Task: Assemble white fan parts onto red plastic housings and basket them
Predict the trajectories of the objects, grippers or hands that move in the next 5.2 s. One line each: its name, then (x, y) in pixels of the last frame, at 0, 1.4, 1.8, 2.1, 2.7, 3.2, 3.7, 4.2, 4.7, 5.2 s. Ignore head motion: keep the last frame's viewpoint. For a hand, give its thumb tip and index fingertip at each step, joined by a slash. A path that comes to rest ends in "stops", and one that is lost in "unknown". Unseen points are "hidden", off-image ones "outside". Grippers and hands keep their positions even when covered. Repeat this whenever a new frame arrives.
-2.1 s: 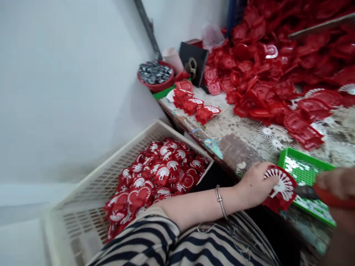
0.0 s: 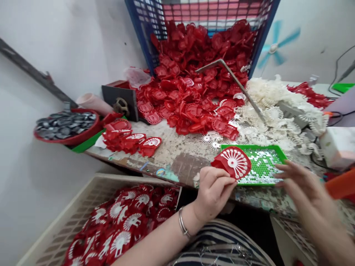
red plastic housing with white spokes: (232, 163) (196, 167) (192, 169) (199, 171) (200, 175) (199, 170) (205, 164) (203, 161) (202, 173) (205, 178)
white plastic fan part: hidden (215, 143) (216, 142) (217, 141) (215, 148) (212, 157) (210, 158) (205, 160) (203, 172) (208, 172)
left hand: (232, 182)/(233, 182) (189, 163)/(191, 157) (185, 164)/(188, 159) (196, 167)/(196, 160) (201, 172)/(201, 164) (198, 167)/(195, 159) (204, 160)/(202, 154) (201, 158)/(199, 151) (203, 166)/(203, 160) (198, 161)/(206, 164)

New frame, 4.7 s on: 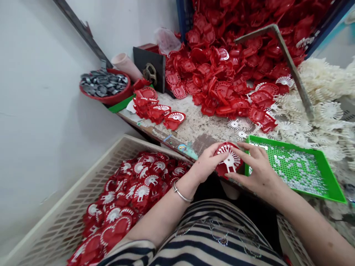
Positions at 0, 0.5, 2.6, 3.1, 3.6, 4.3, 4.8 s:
red plastic housing with white spokes: (228, 159) (233, 166) (251, 171) (249, 172) (252, 177) stops
white plastic fan part: (229, 158) (237, 160) (253, 167) (250, 169) (254, 173) (252, 172) (252, 172)
orange electric screwdriver: hidden hidden hidden outside outside outside (353, 140)
left hand: (232, 153)/(231, 146) (229, 146)/(234, 151) (253, 163)/(246, 155) (252, 165)/(246, 158) (255, 169)/(251, 162) (253, 168)/(248, 161) (253, 168)/(246, 159)
right hand: (227, 171)/(230, 148) (236, 175)/(239, 156) unknown

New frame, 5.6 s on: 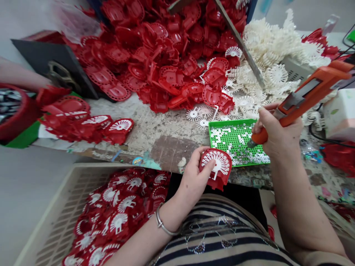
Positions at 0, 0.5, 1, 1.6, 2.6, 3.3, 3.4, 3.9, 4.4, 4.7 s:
orange electric screwdriver: (301, 100) (312, 93) (295, 106) (251, 95) (250, 99) (250, 94) (249, 93) (252, 100) (256, 99) (250, 100)
left hand: (214, 160)/(210, 149) (213, 161)/(216, 149) (215, 161)/(218, 151) (217, 162)/(220, 158) (216, 162)/(220, 161) (217, 163)/(220, 161) (217, 163)/(220, 160) (216, 164)/(219, 157) (220, 169)/(219, 154) (219, 169)/(218, 153)
right hand: (258, 110)/(265, 110) (263, 104)/(271, 105) (250, 101)/(261, 104) (206, 114)/(218, 109) (199, 116)/(212, 114) (199, 113)/(211, 111) (198, 111)/(211, 111) (204, 110)/(219, 111) (209, 112)/(221, 113) (204, 114)/(217, 115)

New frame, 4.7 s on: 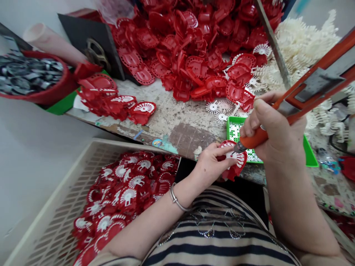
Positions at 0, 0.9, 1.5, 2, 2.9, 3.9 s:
orange electric screwdriver: (307, 90) (303, 99) (307, 105) (310, 105) (314, 105) (307, 103)
left hand: (236, 161)/(236, 147) (237, 159)/(237, 147) (236, 160)/(237, 148) (236, 159)/(238, 152) (237, 160)/(236, 156) (236, 160)/(236, 158)
right hand: (252, 99)/(261, 104) (253, 104)/(261, 112) (261, 104)/(267, 112) (264, 103)/(271, 110) (265, 104)/(271, 115) (251, 109)/(259, 114)

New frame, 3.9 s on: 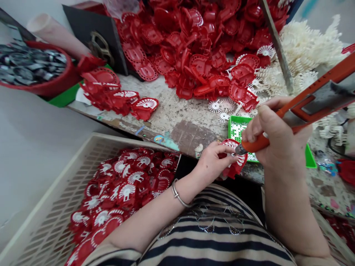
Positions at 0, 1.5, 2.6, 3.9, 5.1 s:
orange electric screwdriver: (311, 102) (305, 103) (300, 114) (296, 111) (293, 112)
left hand: (237, 158)/(236, 156) (237, 159)/(238, 150) stops

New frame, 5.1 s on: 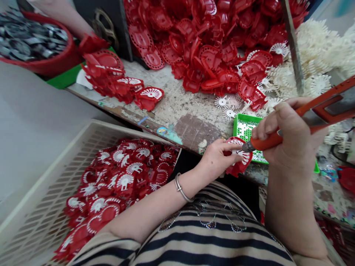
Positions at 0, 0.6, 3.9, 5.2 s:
red plastic housing with white spokes: (239, 157) (238, 156) hidden (238, 174)
white plastic fan part: (241, 154) (241, 153) hidden (240, 171)
orange electric screwdriver: (319, 112) (316, 113) (341, 171) (342, 178)
right hand: (275, 107)/(284, 111) (269, 107)/(275, 116) outside (229, 190)/(246, 161)

